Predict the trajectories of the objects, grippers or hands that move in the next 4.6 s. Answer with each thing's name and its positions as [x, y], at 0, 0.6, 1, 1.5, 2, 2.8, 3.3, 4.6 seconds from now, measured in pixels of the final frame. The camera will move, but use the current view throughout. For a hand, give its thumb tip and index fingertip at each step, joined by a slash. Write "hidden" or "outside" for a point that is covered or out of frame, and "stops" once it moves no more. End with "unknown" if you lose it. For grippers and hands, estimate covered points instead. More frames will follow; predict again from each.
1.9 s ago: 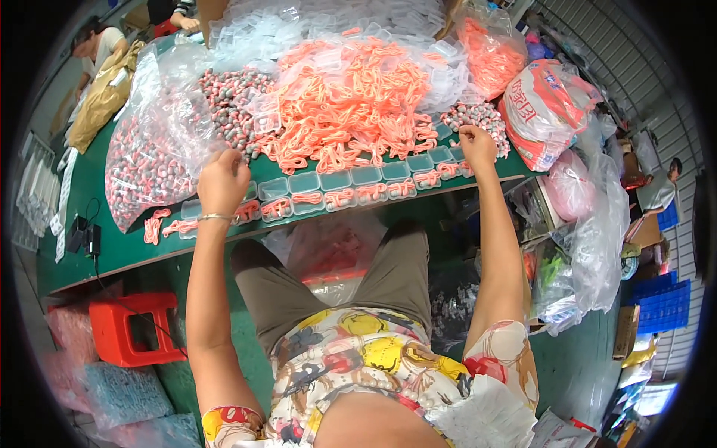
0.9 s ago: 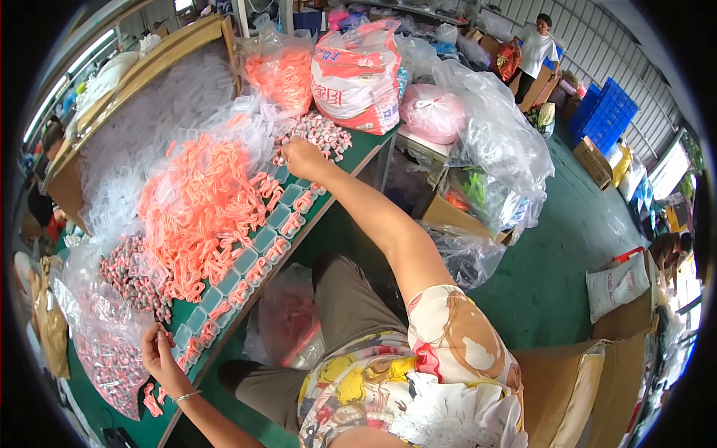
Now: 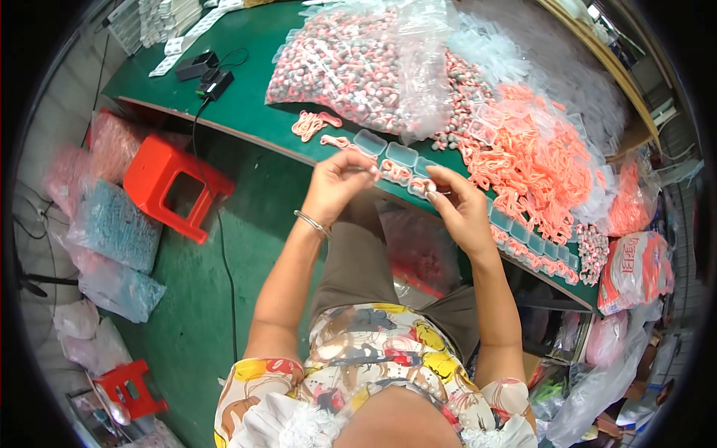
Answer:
pink and grey earplug: [431, 187] [373, 162] hidden hidden hidden hidden hidden hidden
left hand: [371, 175]/[371, 167] [354, 159]/[355, 156] [348, 162]/[353, 157] [354, 170]/[359, 151] [359, 177]/[359, 159] [362, 179]/[356, 158] [359, 182]/[354, 156] [364, 165]/[365, 142]
right hand: [430, 192]/[428, 173] [374, 169]/[378, 161] [369, 165]/[373, 160] [376, 164]/[378, 154] [392, 166]/[385, 153] [396, 168]/[384, 145] [383, 146]/[376, 137] [419, 153]/[416, 143]

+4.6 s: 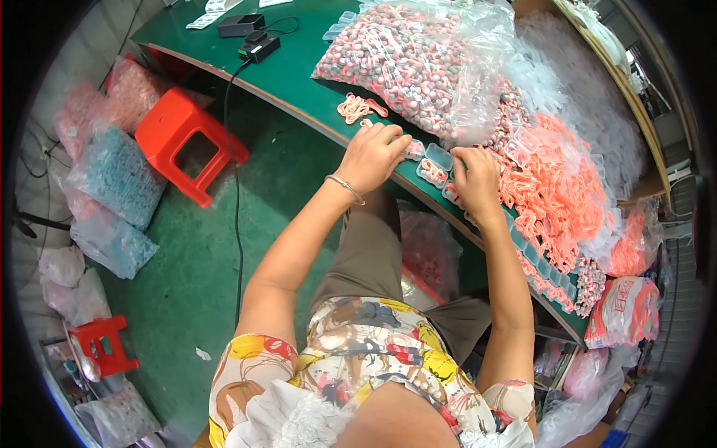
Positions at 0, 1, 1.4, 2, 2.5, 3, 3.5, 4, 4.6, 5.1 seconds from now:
small clear plastic earplug case: [412, 149] [408, 157] [406, 153] hidden hidden hidden [394, 147] stops
small clear plastic earplug case: [435, 166] [435, 166] [435, 166] [434, 170] [432, 166] [425, 160] stops
small clear plastic earplug case: [453, 193] [453, 193] [453, 193] [453, 193] [453, 193] [453, 193] [468, 189] [468, 181] [453, 175] [453, 169]
left hand: [400, 160]/[407, 138] [400, 161]/[402, 146] [401, 169]/[407, 147] [422, 179]/[435, 150] [425, 173]/[429, 158] [411, 167]/[423, 148] [450, 199]/[466, 174] [455, 182]/[454, 170] [435, 177]/[444, 167] [466, 213]/[476, 188]
right hand: [455, 160]/[454, 149] [418, 166]/[421, 150] [452, 164]/[456, 154] [444, 171]/[448, 160] [433, 175]/[436, 159] [471, 172]/[473, 165] [474, 178]/[478, 170] [463, 185]/[467, 172] [475, 189]/[480, 171] [492, 196]/[492, 186]

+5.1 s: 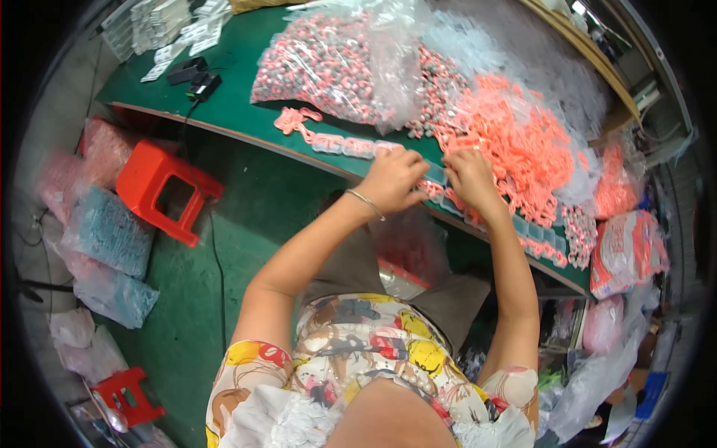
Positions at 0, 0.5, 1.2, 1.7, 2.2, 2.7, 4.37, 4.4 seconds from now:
small clear plastic earplug case: [432, 184] [437, 188] [426, 186] [427, 182] [420, 178] [401, 164] stops
left hand: [423, 193]/[426, 167] [428, 204]/[428, 185] [422, 195]/[421, 165] [422, 185]/[423, 172] [414, 181]/[416, 172] [441, 212]/[450, 185] [448, 206]/[450, 188] [447, 205]/[449, 188]
right hand: [448, 172]/[446, 162] [450, 180]/[453, 171] [445, 184]/[441, 175] [436, 189]/[435, 173] [427, 187]/[427, 171] [471, 190]/[470, 182] [457, 214]/[460, 193] [455, 215]/[458, 193]

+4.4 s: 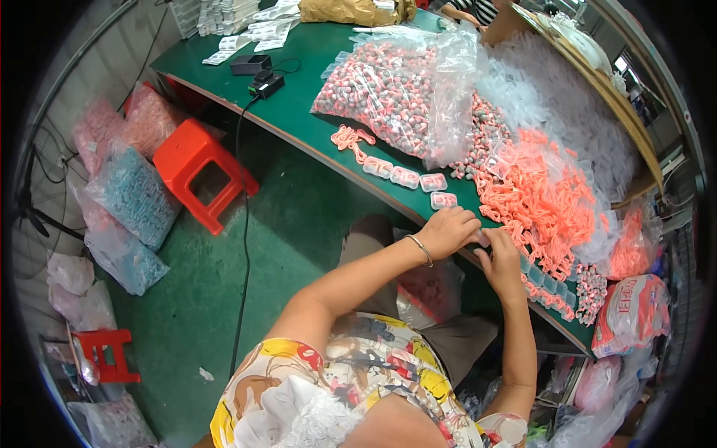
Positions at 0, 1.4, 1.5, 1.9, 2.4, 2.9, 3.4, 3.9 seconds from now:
small clear plastic earplug case: [481, 236] [461, 208] stops
small clear plastic earplug case: hidden [501, 257] [500, 256] [486, 246] [485, 245] [491, 246] [489, 242] [488, 241]
left hand: [473, 241]/[477, 226] [487, 273]/[499, 250] [483, 270]/[493, 249] [472, 262]/[476, 244] [474, 258]/[489, 226] [483, 250]/[484, 236] stops
right hand: [479, 252]/[485, 232] [514, 252]/[513, 248] [513, 251]/[512, 247] [495, 243]/[499, 234] [500, 238]/[504, 235] [488, 257]/[494, 242] [490, 250]/[494, 238] [490, 250]/[494, 235]

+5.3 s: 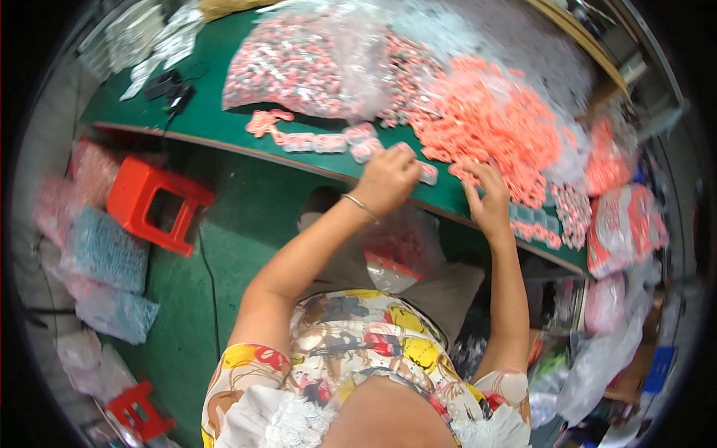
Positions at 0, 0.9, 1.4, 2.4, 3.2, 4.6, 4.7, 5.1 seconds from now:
small clear plastic earplug case: [425, 172] [422, 158] stops
small clear plastic earplug case: hidden [470, 206] [469, 210] [470, 209] [457, 190] [423, 173] stops
small clear plastic earplug case: hidden hidden hidden [509, 218] [509, 218] [487, 213] [481, 212] [480, 213]
left hand: [416, 179]/[417, 171] [457, 224]/[463, 202] [458, 225]/[469, 193] [464, 213]/[460, 200] [446, 198]/[448, 184] [469, 229]/[477, 209] stops
right hand: [466, 183]/[468, 169] [489, 203]/[487, 195] [483, 200]/[487, 193] [475, 216]/[477, 202] [459, 202]/[464, 186] [501, 215]/[502, 206] [491, 210]/[493, 199] [492, 209]/[494, 201]

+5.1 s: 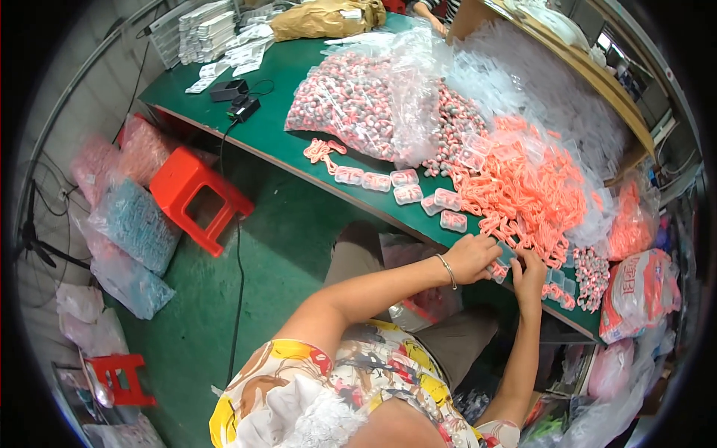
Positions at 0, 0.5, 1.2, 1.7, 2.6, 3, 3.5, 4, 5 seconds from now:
small clear plastic earplug case: [501, 263] [502, 269] [504, 264] [500, 258] [514, 250] [515, 242] [506, 249] [497, 241] [435, 183]
left hand: [484, 279]/[498, 257] [488, 275]/[502, 256] [500, 268]/[497, 258] [491, 264]/[494, 250] [494, 261]/[510, 230] [496, 256]/[510, 227] [496, 256]/[498, 242] [492, 243]/[495, 227] [420, 190]/[423, 177]
right hand: [513, 262]/[517, 254] [505, 282]/[512, 269] [505, 271]/[510, 261] [499, 266]/[506, 252] [504, 264]/[521, 253] [509, 260]/[529, 246] [503, 257]/[510, 247] [498, 250]/[505, 238] [520, 276]/[521, 270]

